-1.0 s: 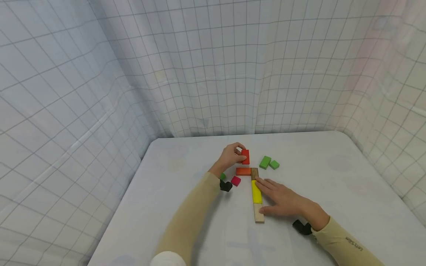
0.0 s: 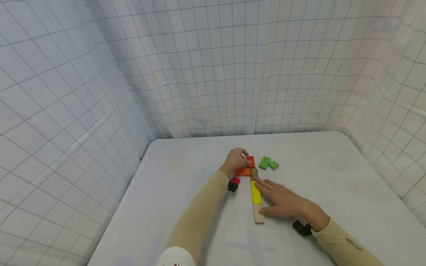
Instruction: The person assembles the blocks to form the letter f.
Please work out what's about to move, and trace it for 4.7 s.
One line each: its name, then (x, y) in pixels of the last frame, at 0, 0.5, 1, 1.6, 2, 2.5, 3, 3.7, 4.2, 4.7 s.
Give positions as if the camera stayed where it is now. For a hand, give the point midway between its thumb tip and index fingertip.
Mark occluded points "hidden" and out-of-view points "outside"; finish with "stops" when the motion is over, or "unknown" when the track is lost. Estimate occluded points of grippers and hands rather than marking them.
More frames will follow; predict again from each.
left hand: (243, 159) (245, 161) (245, 161) (245, 160) (243, 156) (236, 157) (228, 163) (205, 178) (201, 188) (201, 191)

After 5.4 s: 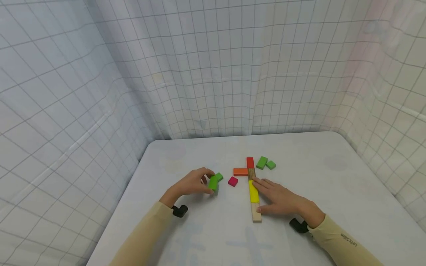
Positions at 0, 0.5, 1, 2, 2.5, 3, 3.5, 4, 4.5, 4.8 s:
green rectangular block: (213, 183) (229, 172) (244, 165) (259, 161) (262, 161) (266, 164) (268, 166) (266, 170) stops
left hand: (208, 184) (224, 173) (238, 166) (253, 162) (256, 162) (257, 164) (258, 166) stops

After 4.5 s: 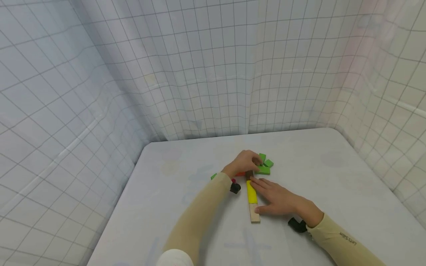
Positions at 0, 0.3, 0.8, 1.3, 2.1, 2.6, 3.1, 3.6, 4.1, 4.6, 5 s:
left hand: (254, 168) (254, 168) (248, 160) (240, 166) (243, 173) (243, 173) unknown

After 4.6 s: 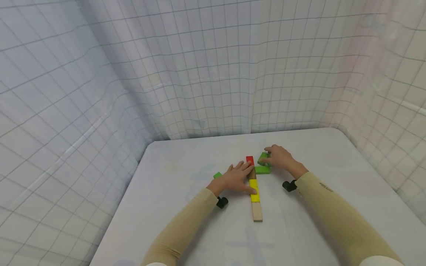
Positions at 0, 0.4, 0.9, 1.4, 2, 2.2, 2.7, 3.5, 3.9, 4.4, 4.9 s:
green rectangular block: (263, 157) (263, 158) (263, 157) (262, 158) (262, 155) (261, 153) (259, 149) (253, 149) stops
right hand: (255, 156) (255, 158) (254, 158) (255, 155) (254, 149) (253, 147) (251, 144) (247, 147) (246, 148) stops

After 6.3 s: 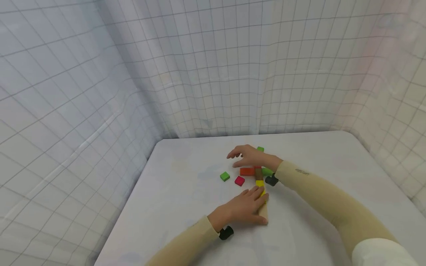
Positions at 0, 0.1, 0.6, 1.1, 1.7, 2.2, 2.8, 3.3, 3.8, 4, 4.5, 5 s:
small green square block: (225, 177) (225, 177) (225, 177) (224, 176) (229, 165) (236, 157) (249, 148) (260, 143) (267, 144) (269, 146) stops
right hand: (223, 162) (221, 165) (218, 176) (218, 175) (223, 165) (230, 157) (243, 148) (254, 144) (261, 144) stops

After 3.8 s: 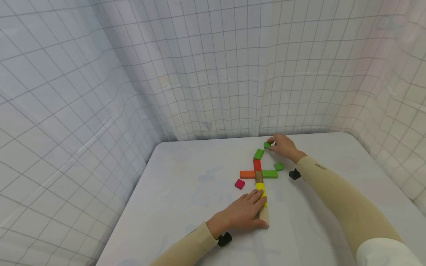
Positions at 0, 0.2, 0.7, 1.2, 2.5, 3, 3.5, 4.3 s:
right hand: (261, 146) (262, 148) (261, 149) (261, 149) (256, 148) (246, 154) (235, 166) (231, 184)

